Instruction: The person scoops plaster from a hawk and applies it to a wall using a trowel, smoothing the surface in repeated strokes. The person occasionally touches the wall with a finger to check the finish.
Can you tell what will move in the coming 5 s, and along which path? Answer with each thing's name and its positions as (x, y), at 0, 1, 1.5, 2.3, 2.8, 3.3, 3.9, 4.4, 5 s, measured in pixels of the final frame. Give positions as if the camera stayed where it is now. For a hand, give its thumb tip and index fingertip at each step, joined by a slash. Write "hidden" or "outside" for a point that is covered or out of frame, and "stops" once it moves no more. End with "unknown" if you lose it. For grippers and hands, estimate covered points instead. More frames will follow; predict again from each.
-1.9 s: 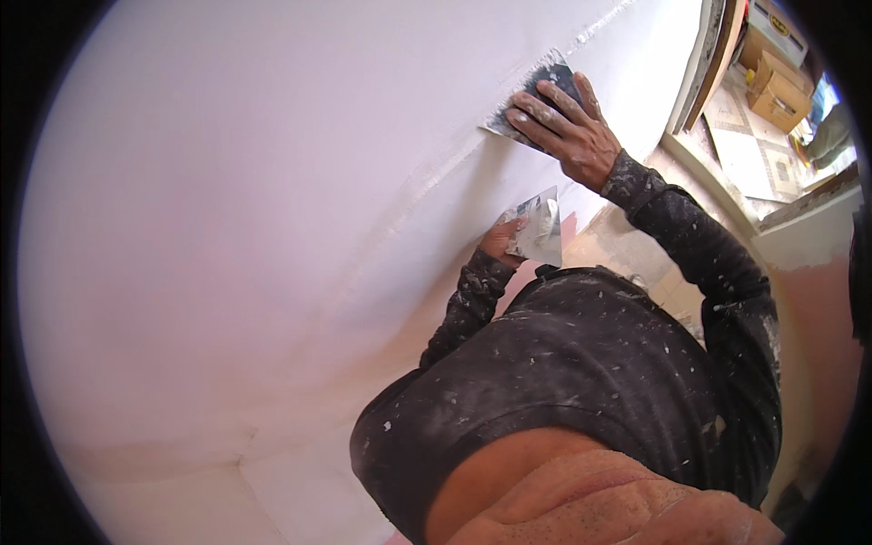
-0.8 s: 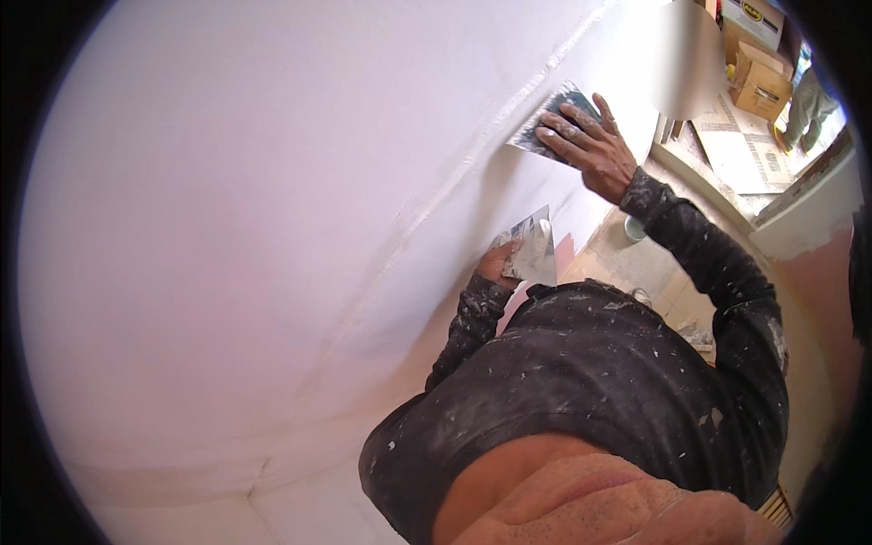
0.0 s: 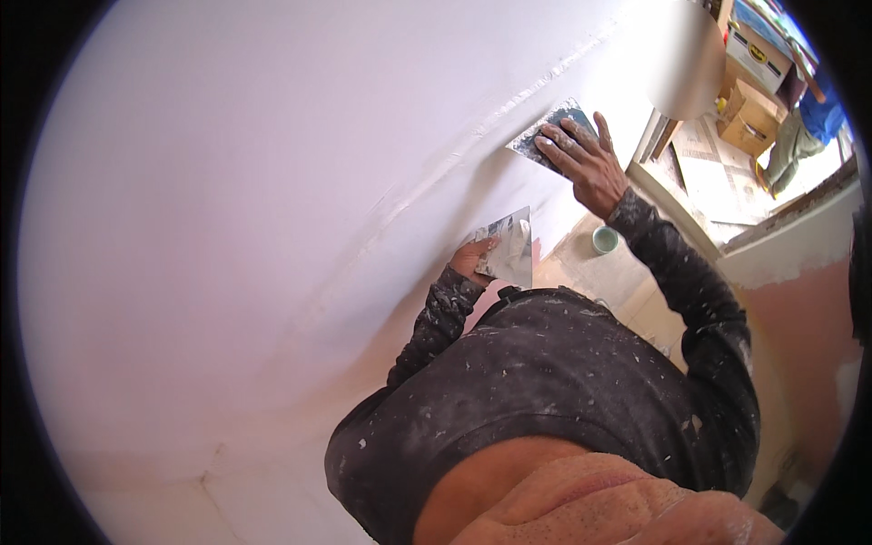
dark blue-grey steel scraper blade: (555, 135) (559, 127) (566, 111) (549, 139) (585, 119) (599, 84) (579, 63) (574, 104) (518, 225)
silver steel plaster blade: (505, 248) (512, 250) (510, 250) (505, 248) (502, 247) (503, 248) (508, 247) (512, 247) (493, 220)
left hand: (496, 237)/(512, 234) (498, 239)/(513, 235) (499, 241)/(513, 236) (493, 239)/(507, 235) (490, 236)/(503, 228) (491, 237)/(503, 229) (496, 236)/(507, 226) (497, 237)/(512, 230) (486, 220)/(503, 211)
right hand: (573, 153)/(535, 134) (577, 146)/(543, 124) (586, 131)/(554, 107) (572, 157)/(534, 137) (600, 125)/(567, 109) (621, 105)/(586, 82) (611, 86)/(574, 60) (597, 122)/(559, 102) (544, 244)/(512, 235)

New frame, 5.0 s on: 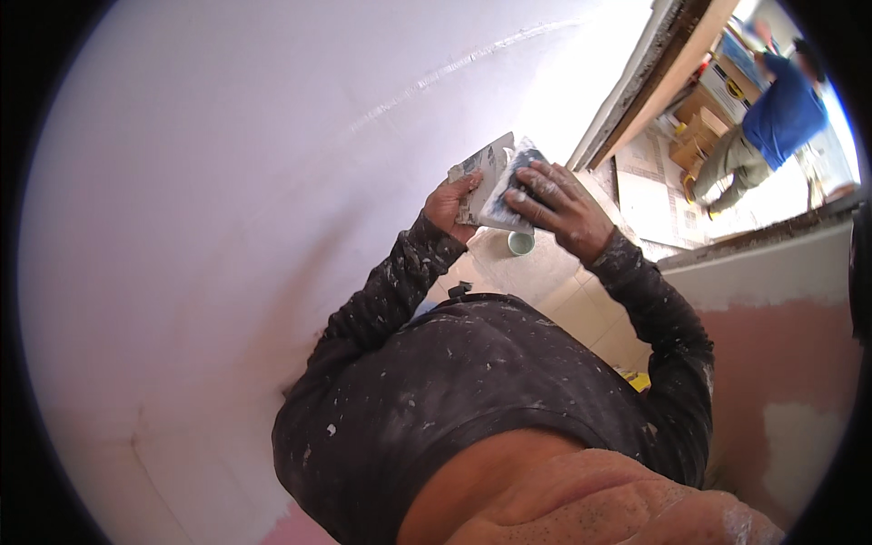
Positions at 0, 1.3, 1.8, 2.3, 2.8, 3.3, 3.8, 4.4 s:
dark blue-grey steel scraper blade: (515, 185) (492, 103) (493, 92) (505, 65) (532, 58) (551, 52) (545, 48) (513, 31)
silver steel plaster blade: (481, 174) (446, 210) (441, 204) (430, 206) (430, 201) (435, 200) (442, 197) (446, 194)
left hand: (474, 171)/(495, 165) (431, 192)/(446, 191) (426, 194)/(440, 194) (416, 191)/(427, 188) (416, 189)/(426, 185) (420, 187)/(430, 183) (426, 181)/(438, 181) (429, 178)/(442, 173)
right hand: (540, 216)/(510, 196) (512, 125)/(475, 99) (505, 106)/(471, 87) (521, 80)/(488, 58) (543, 76)/(513, 48) (566, 77)/(536, 47) (563, 68)/(530, 43) (534, 51)/(495, 26)

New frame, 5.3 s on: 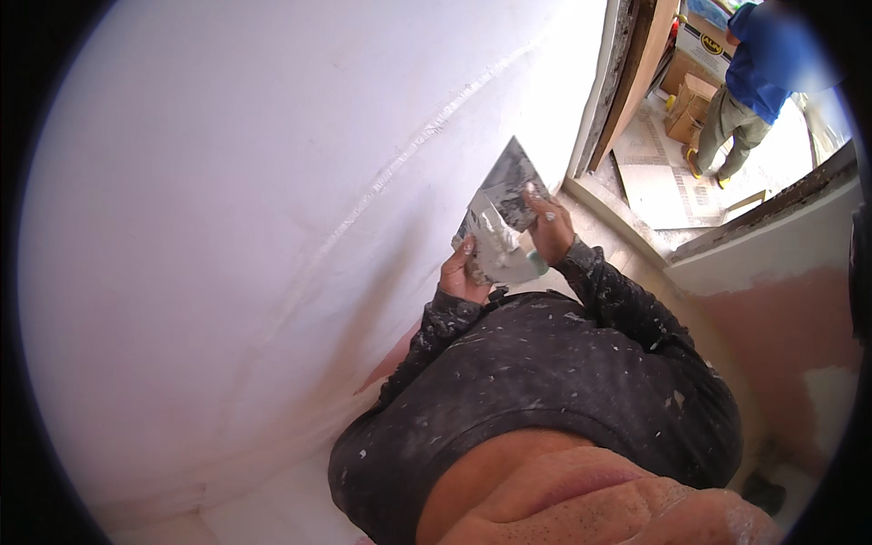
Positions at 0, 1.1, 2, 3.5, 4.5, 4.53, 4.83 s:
dark blue-grey steel scraper blade: (512, 184) (443, 251) (438, 234) (448, 260) (563, 145) (563, 141) (533, 124)
silver steel plaster blade: (496, 245) (437, 279) (438, 283) (438, 288) (545, 198) (545, 196) (515, 180)
left hand: (465, 239)/(480, 222) (420, 281)/(420, 262) (416, 284)/(418, 265) (419, 286)/(422, 268) (526, 187)/(541, 173) (525, 187)/(541, 171) (493, 173)/(507, 157)
right hand: (527, 217)/(517, 191) (409, 204)/(403, 151) (528, 63)/(523, 64) (417, 210)/(395, 154) (585, 193)/(580, 154) (588, 192)/(584, 151) (552, 184)/(541, 161)

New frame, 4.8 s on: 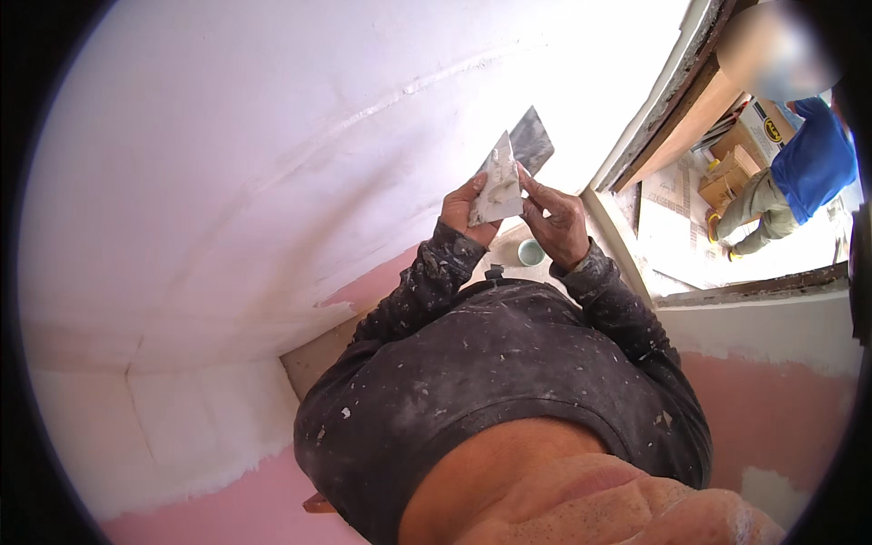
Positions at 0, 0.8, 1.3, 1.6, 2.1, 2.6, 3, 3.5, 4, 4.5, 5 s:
dark blue-grey steel scraper blade: (530, 142) (434, 133) (468, 152) (477, 141) (465, 153) (447, 171) (457, 155) (558, 107) (629, 52) (524, 121) (528, 152)
silver steel plaster blade: (497, 185) (425, 221) (449, 198) (453, 195) (438, 202) (428, 217) (432, 201) (518, 141) (504, 166) (503, 182) (511, 199)
left hand: (479, 174)/(498, 163) (409, 211)/(419, 195) (429, 189)/(442, 170) (433, 186)/(445, 165) (419, 192)/(429, 171) (406, 212)/(415, 193) (416, 191)/(424, 173) (508, 132)/(523, 123) (491, 146)/(499, 129) (481, 169)/(490, 154) (492, 189)/(495, 172)
right hand: (519, 199)/(519, 177) (437, 147)/(433, 118) (488, 154)/(476, 143) (477, 167)/(471, 146) (555, 63)/(589, 39) (508, 56)/(546, 36) (535, 134)/(512, 80) (540, 145)/(542, 114) (621, 58)/(625, 53) (529, 148)/(528, 133) (626, 37)/(633, 34)

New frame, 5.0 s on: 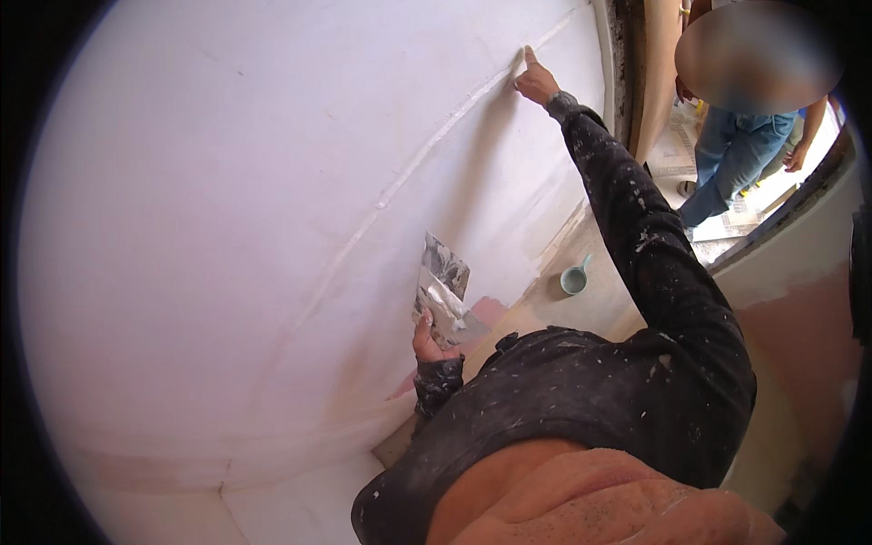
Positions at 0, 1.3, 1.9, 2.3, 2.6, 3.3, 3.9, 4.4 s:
dark blue-grey steel scraper blade: (444, 267) (437, 321) (423, 332) (416, 276) (420, 272) (418, 267) (480, 251) (469, 123)
silver steel plaster blade: (444, 308) (443, 352) (436, 361) (422, 320) (430, 319) (411, 340) (441, 255) (449, 238)
left hand: (423, 311)/(429, 292) (426, 355)/(429, 338) (417, 366)/(419, 349) (404, 328)/(409, 306) (407, 320)/(416, 299) (392, 338)/(394, 322) (447, 267)/(432, 249) (435, 248)/(433, 238)
right hand: (505, 80)/(512, 69) (439, 165)/(445, 146) (361, 284)/(364, 229) (426, 325)/(388, 303) (430, 291)/(435, 278) (432, 276)/(414, 254) (503, 273)/(475, 277) (491, 137)/(457, 130)

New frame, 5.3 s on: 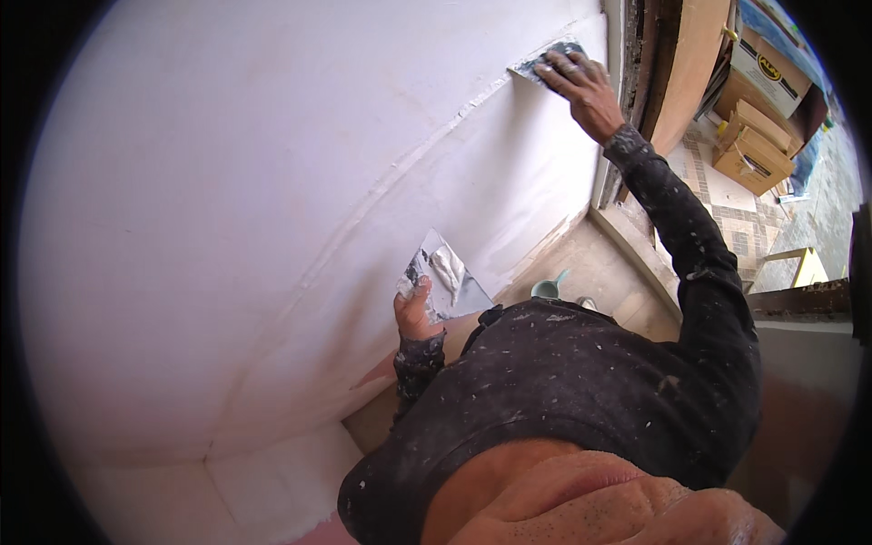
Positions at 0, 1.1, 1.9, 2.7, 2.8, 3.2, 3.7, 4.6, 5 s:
dark blue-grey steel scraper blade: (549, 67) (517, 107) (504, 116) (533, 140) (537, 108) (541, 77) (520, 103) (474, 141) (509, 196)
silver steel plaster blade: (444, 278) (454, 281) (455, 280) (413, 269) (421, 265) (420, 272) (424, 268) (429, 271) (411, 256)
left hand: (427, 284)/(427, 267) (442, 293)/(439, 275) (434, 279)/(439, 267) (392, 271)/(400, 249) (399, 268)/(407, 247) (400, 275)/(405, 255) (404, 271)/(409, 250) (406, 268)/(415, 248) (389, 260)/(401, 232)
right hand: (585, 85)/(544, 65) (547, 125)/(507, 107) (526, 139)/(491, 117) (569, 154)/(525, 136) (574, 128)/(532, 103) (575, 87)/(535, 72) (548, 116)/(507, 99) (504, 144)/(473, 136) (522, 216)/(498, 192)

